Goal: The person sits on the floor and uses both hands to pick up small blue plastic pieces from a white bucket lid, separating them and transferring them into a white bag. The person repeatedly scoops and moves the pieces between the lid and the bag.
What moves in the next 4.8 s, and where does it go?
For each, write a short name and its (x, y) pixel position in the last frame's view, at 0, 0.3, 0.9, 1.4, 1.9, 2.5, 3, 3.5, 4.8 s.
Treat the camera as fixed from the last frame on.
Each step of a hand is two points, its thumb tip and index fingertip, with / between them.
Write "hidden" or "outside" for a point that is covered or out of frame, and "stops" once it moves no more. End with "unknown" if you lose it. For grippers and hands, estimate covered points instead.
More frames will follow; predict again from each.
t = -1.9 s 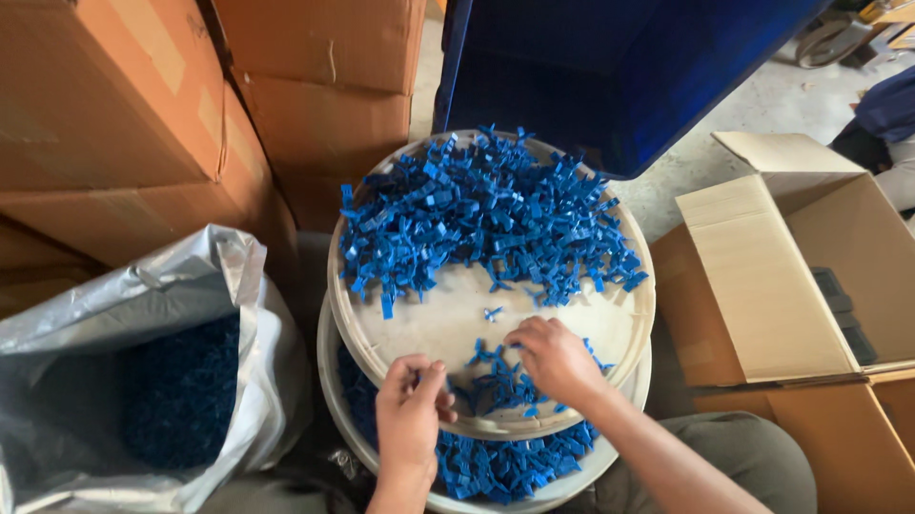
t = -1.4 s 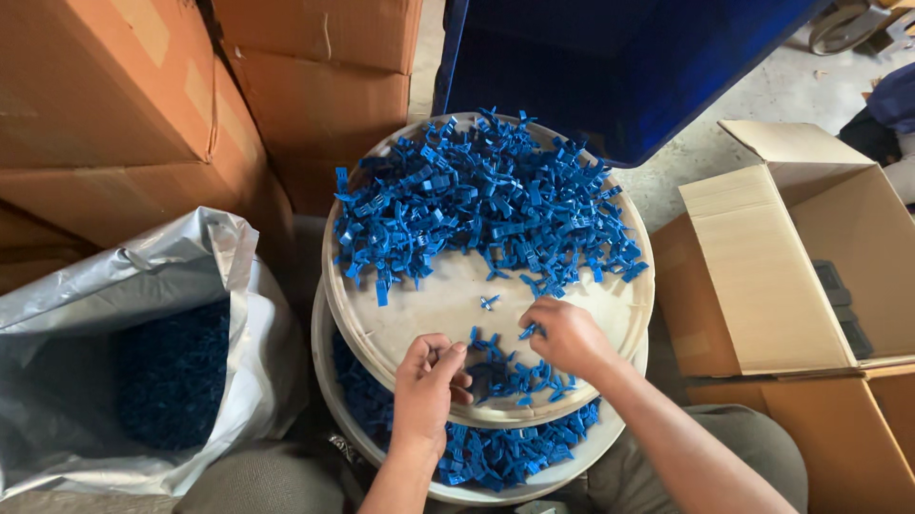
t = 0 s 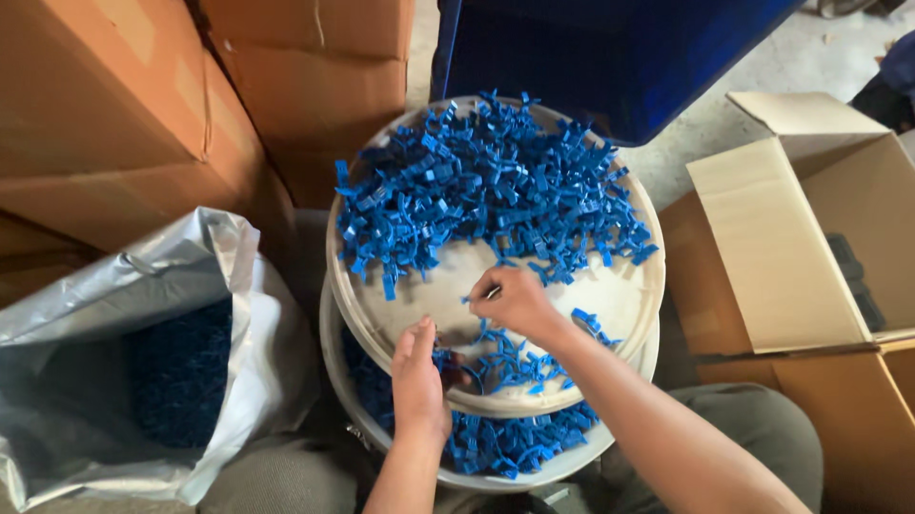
handful of blue plastic clips: (445, 363) (450, 363) (450, 367) (466, 371) (392, 358) (360, 364) (398, 362) (433, 367) (426, 363)
left hand: (424, 324)/(439, 328) (429, 325)/(445, 326) (444, 325)/(448, 327) (452, 325)/(470, 336) (363, 326)/(371, 320) (328, 332)/(332, 330) (380, 328)/(380, 327) (421, 330)/(425, 329) (406, 320)/(412, 322)
right hand: (471, 309)/(472, 300) (527, 304)/(522, 291) (560, 361)/(553, 344) (539, 335)/(533, 309) (534, 353)/(536, 315) (572, 351)/(569, 326) (570, 358)/(572, 349) (539, 369)/(540, 361) (497, 397)/(495, 380)

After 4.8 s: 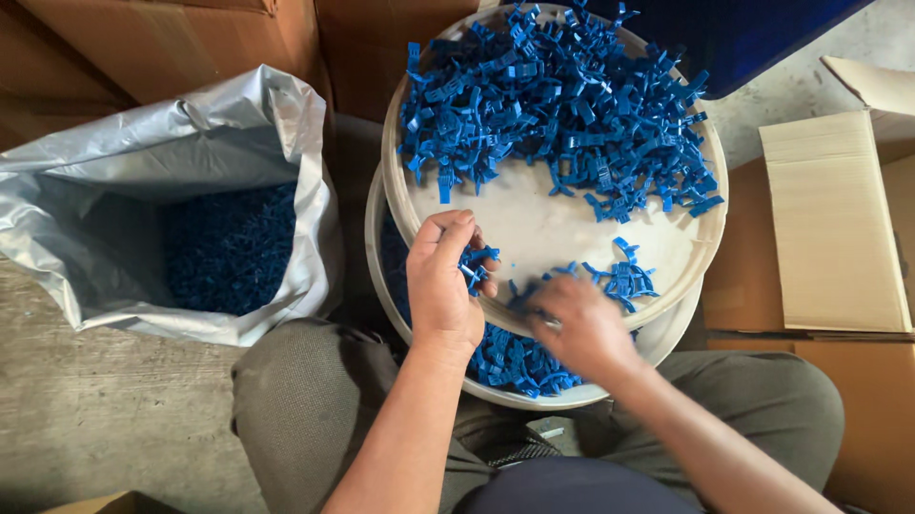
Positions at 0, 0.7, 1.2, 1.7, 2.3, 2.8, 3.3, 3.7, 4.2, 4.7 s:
handful of blue plastic clips: (476, 267) (469, 265) (470, 263) (464, 268) (503, 248) (512, 237) (510, 265) (479, 284) stops
left hand: (464, 219)/(468, 224) (457, 213)/(460, 217) (457, 214)/(461, 218) (457, 219)/(460, 223) (501, 212)/(496, 216) (509, 205)/(504, 213) (497, 221)/(492, 218) (473, 238)/(475, 235) (475, 230)/(475, 232) (479, 230)/(479, 232)
right hand: (530, 322)/(530, 305) (533, 306)/(535, 263) (527, 314)/(517, 296) (504, 342)/(489, 327) unknown

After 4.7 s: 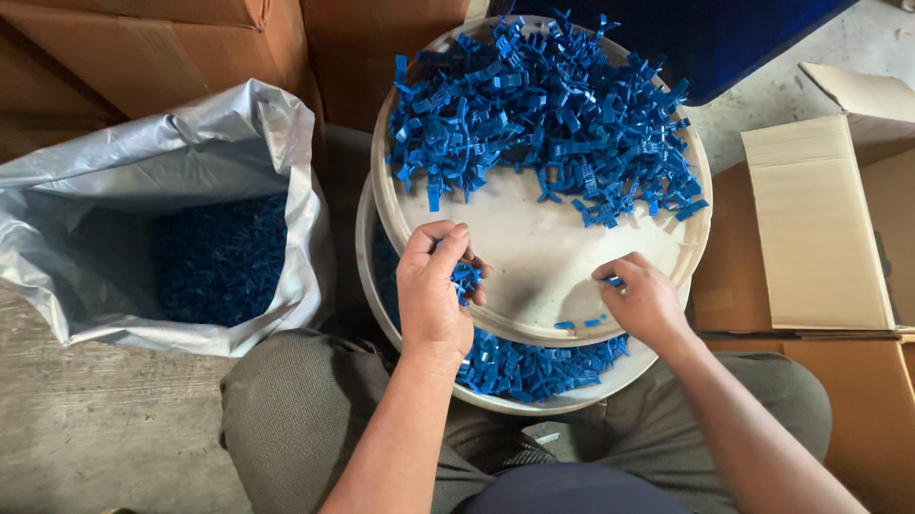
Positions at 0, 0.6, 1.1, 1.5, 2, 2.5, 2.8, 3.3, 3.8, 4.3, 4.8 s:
handful of blue plastic clips: (465, 280) (463, 279) (464, 280) (459, 282) (453, 288) (399, 288) (78, 223) hidden hidden hidden hidden
bunch of blue plastic clips: hidden hidden hidden hidden hidden hidden hidden hidden hidden (565, 232) (537, 233)
left hand: (459, 231)/(460, 232) (457, 230)/(458, 232) (456, 234)/(456, 232) (452, 239)/(451, 236) (447, 242)/(447, 240) (371, 234)/(361, 231) (114, 172)/(101, 182) (514, 254)/(499, 228) (522, 258)/(502, 230) (514, 257)/(503, 233) (504, 210)/(483, 207)
right hand: (601, 285)/(596, 275) (536, 406)/(522, 385) (477, 393)/(464, 350) (466, 359)/(459, 316) (524, 325)/(521, 299) (516, 366)/(523, 333) (519, 366)/(523, 350) (591, 336)/(594, 324) (652, 226)/(676, 181) (554, 309)/(555, 257) (575, 262)/(578, 257)

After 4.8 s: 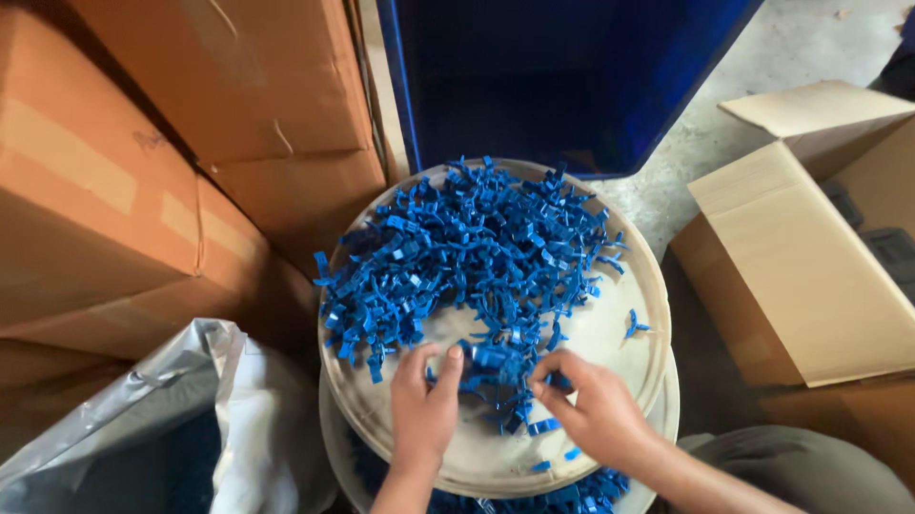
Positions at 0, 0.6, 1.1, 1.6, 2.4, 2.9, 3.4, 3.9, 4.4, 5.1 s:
bunch of blue plastic clips: (496, 366) (506, 374) (506, 396) (503, 409) (544, 410) (543, 411) (476, 367) hidden hidden (508, 372)
left hand: (458, 352)/(442, 350) (513, 387)/(513, 389) (510, 386)/(508, 391) (517, 415)/(517, 433) (546, 432)/(549, 445) (542, 415)/(534, 428) (485, 370)/(487, 365) (497, 363)/(513, 379) (477, 361)/(477, 362) (534, 381)/(532, 384)
right hand: (539, 389)/(543, 379) (524, 392)/(511, 347) (528, 395)/(525, 378) (541, 429)/(536, 411) (542, 394)/(544, 395) (561, 346)/(564, 339) (592, 354)/(585, 343) (543, 406)/(531, 368) (574, 403)/(573, 385) (541, 410)/(539, 390)

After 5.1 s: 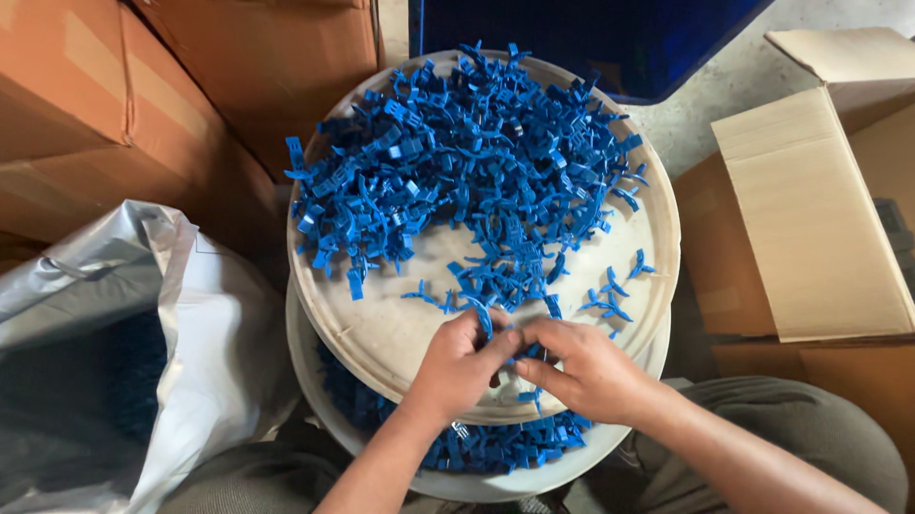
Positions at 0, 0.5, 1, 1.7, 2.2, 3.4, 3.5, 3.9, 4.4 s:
bunch of blue plastic clips: (486, 323) (494, 342) (494, 346) (494, 353) (460, 339) (473, 350) (472, 350) (478, 341) (485, 345)
left hand: (515, 336)/(511, 338) (495, 348)/(490, 333) (472, 361)/(472, 342) (516, 348)/(515, 364) (480, 322)/(478, 328) (497, 335)/(497, 342) (496, 337)/(495, 340) (504, 348)/(501, 342) (487, 354)/(475, 357)
right hand: (521, 369)/(520, 346) (548, 369)/(540, 351) (528, 430)/(535, 395) (508, 393)/(527, 363) (600, 330)/(596, 303) (540, 324)/(546, 298) (544, 320)/(551, 295) (510, 371)/(513, 352) (510, 390)/(514, 385)

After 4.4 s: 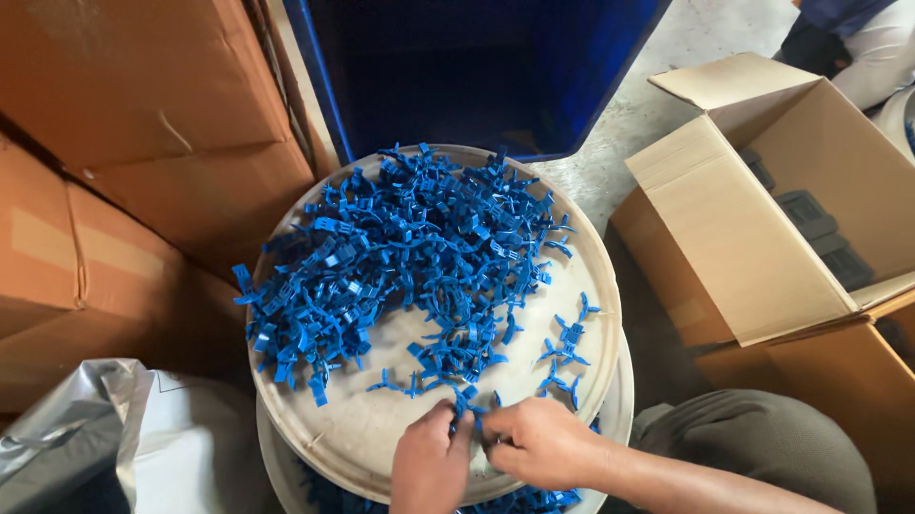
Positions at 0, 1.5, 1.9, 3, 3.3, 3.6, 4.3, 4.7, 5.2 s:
bunch of blue plastic clips: (466, 408) hidden hidden (494, 429) (485, 432) (488, 405) (500, 403) (501, 398) (494, 391)

